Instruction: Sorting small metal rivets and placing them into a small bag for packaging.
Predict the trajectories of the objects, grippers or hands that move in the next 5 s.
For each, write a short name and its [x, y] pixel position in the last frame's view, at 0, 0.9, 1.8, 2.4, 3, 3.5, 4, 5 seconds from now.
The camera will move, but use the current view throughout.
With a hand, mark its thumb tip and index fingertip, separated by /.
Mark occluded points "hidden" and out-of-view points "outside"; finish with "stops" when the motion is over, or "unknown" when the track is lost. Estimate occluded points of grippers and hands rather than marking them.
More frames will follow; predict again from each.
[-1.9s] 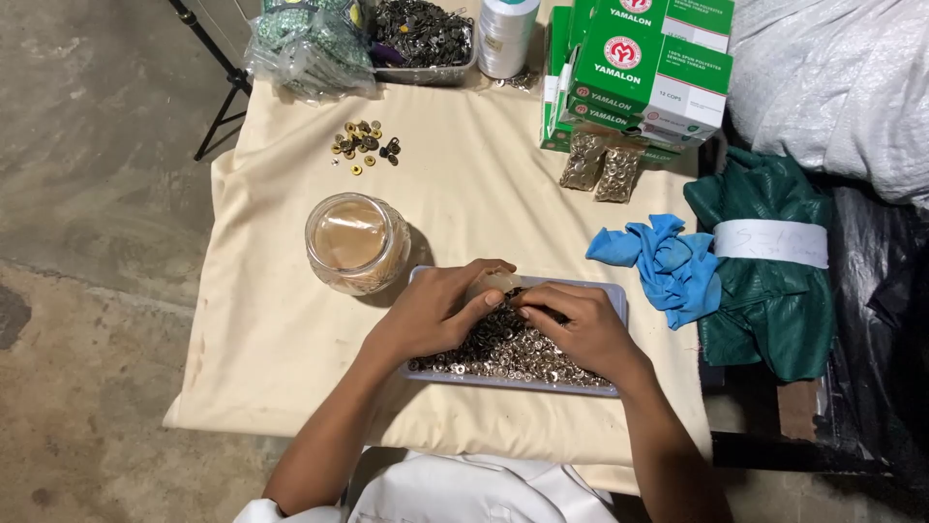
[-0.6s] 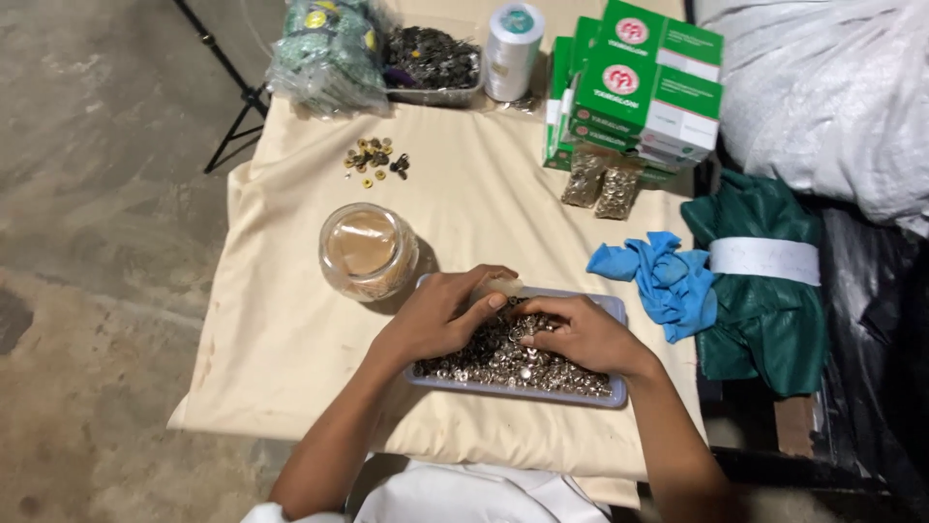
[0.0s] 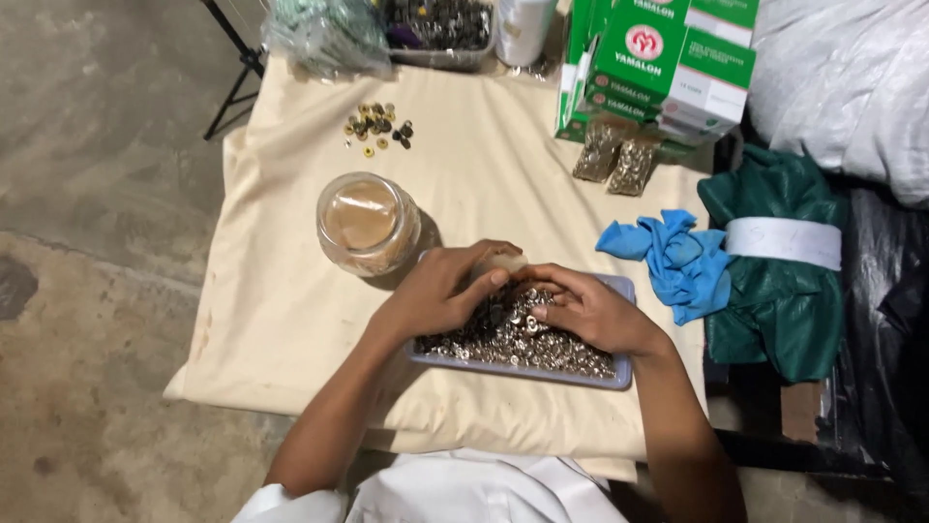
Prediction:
small translucent plastic bag: [499, 269] [503, 269] [501, 269] [506, 279] [509, 292] [507, 300] [505, 296] [502, 258]
left hand: [502, 269]/[519, 250] [506, 279]/[519, 254] [505, 278]/[517, 256] [516, 300]/[509, 277] [521, 320]/[512, 286] [519, 326]/[514, 289] [520, 322]/[520, 287] [507, 290]/[508, 242]
right hand: [529, 312]/[509, 271] [530, 314]/[515, 288] [539, 304]/[521, 291] [546, 296]/[532, 281] [550, 296]/[535, 285] [540, 302]/[532, 292] [544, 292]/[538, 286] [527, 305]/[517, 306]

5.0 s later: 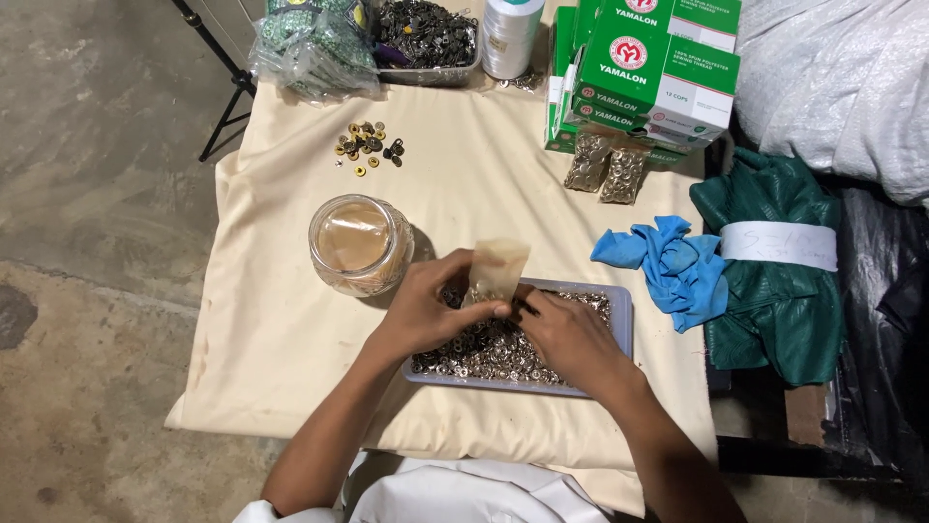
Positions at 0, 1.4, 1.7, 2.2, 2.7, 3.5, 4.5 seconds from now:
small translucent plastic bag: [495, 275] [499, 301] [501, 307] [501, 306] [496, 293] stops
left hand: [501, 307]/[500, 258] [510, 324]/[517, 277] [512, 330]/[515, 287] [513, 328]/[517, 287] [506, 311]/[513, 278] stops
right hand: [523, 319]/[514, 319] [546, 305]/[539, 295] [547, 306]/[530, 294] [546, 306]/[532, 296] [508, 331]/[502, 316] [538, 310]/[522, 305] [537, 316]/[522, 297]

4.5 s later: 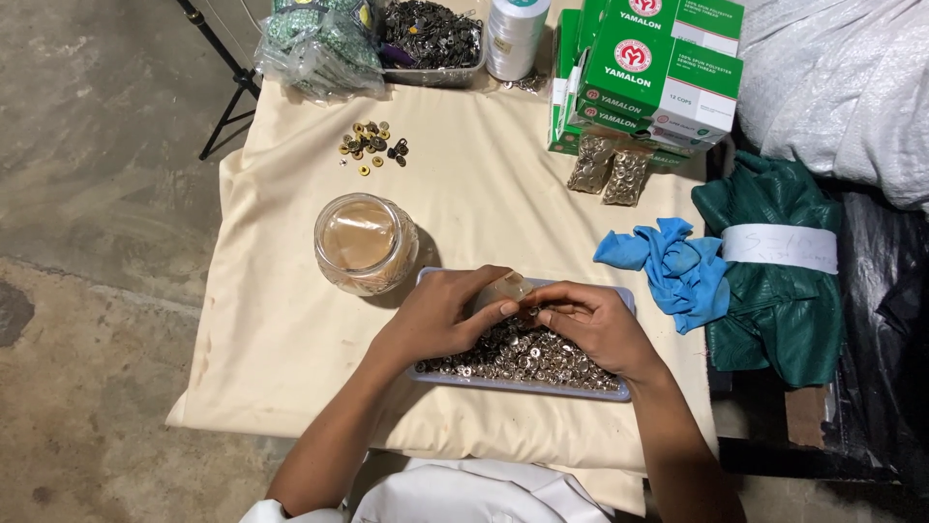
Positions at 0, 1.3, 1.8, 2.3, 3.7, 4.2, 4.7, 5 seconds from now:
right hand: [542, 317]/[528, 297] [540, 309]/[521, 291] [535, 321]/[514, 311] [512, 361]/[506, 342] [522, 326]/[526, 335] [527, 319]/[535, 342] [527, 310]/[522, 323] [534, 316]/[511, 314]

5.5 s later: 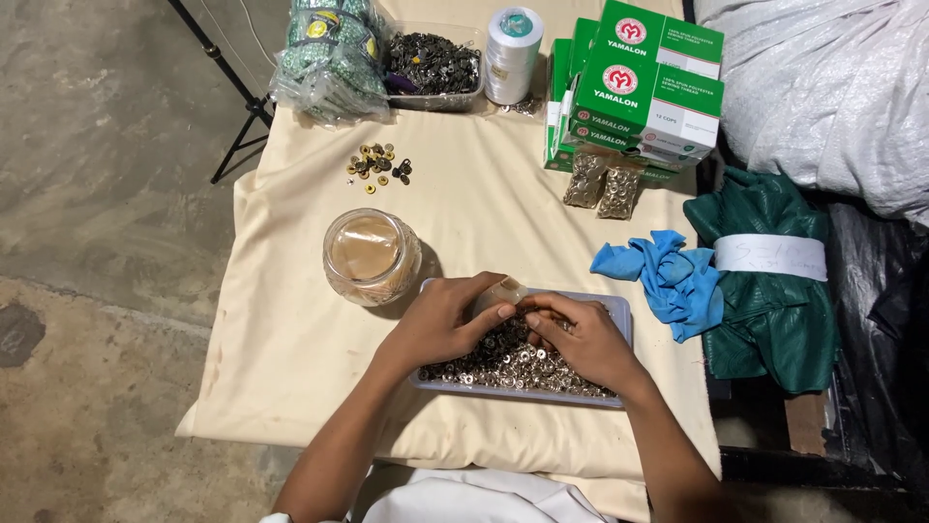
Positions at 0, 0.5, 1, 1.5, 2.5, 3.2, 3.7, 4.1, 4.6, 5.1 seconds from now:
right hand: [532, 319]/[517, 307] [535, 324]/[514, 308] [533, 326]/[515, 296] [530, 330]/[520, 306] [530, 326]/[521, 308] [540, 326]/[519, 317] [548, 326]/[520, 325] [511, 353]/[501, 340] [517, 349]/[515, 339] [524, 338]/[516, 332]

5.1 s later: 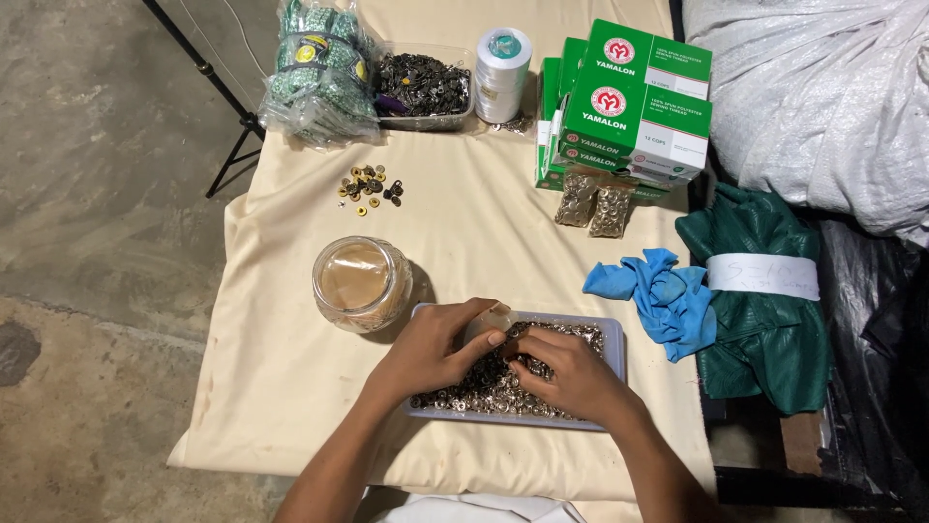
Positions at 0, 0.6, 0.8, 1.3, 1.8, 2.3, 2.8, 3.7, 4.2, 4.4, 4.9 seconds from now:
right hand: [515, 365]/[508, 358] [520, 362]/[513, 352] [525, 361]/[514, 350] [525, 346]/[509, 346] [524, 346]/[508, 343] [520, 356]/[517, 347] [518, 355]/[520, 346] [520, 351]/[516, 348] [531, 343]/[515, 332] [541, 336]/[524, 323] [546, 336]/[531, 322]

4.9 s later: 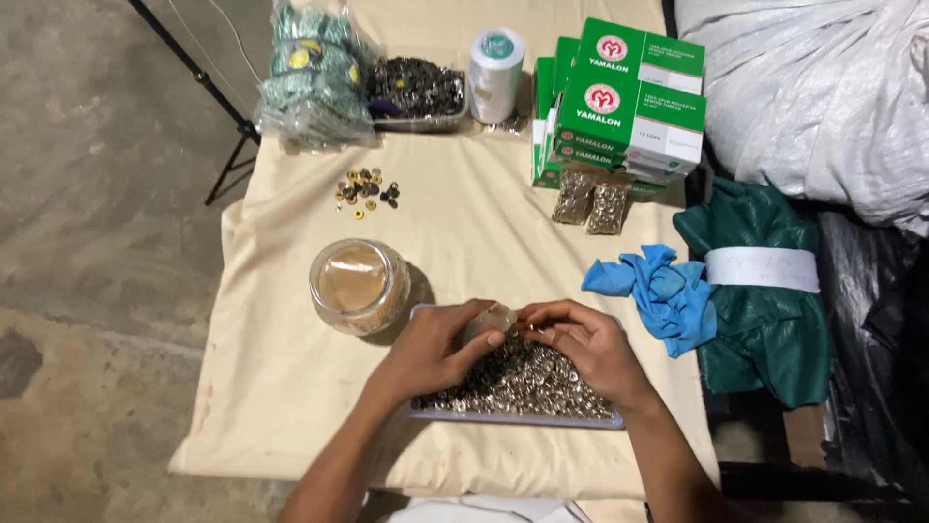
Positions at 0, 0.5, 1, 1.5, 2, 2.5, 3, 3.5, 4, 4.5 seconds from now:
small translucent plastic bag: [491, 321] [488, 319] [484, 319] [486, 318] [486, 319] [486, 321] [494, 299] [483, 289] [482, 296] [479, 295]
left hand: [501, 336]/[505, 311] [500, 333]/[503, 308] [498, 332]/[501, 306] [498, 332]/[503, 306] [497, 333]/[501, 307] [474, 350]/[499, 293] [496, 331]/[498, 268] [481, 325]/[481, 290] [489, 324]/[486, 282] [487, 319]/[483, 279]
right hand: [544, 332]/[528, 318] [542, 332]/[521, 329] [553, 348]/[534, 364] [536, 360]/[519, 364] [526, 344]/[513, 342] [508, 365]/[513, 360] [525, 337]/[517, 332] [535, 364]/[513, 361] [522, 389]/[512, 381] [519, 386]/[513, 383]

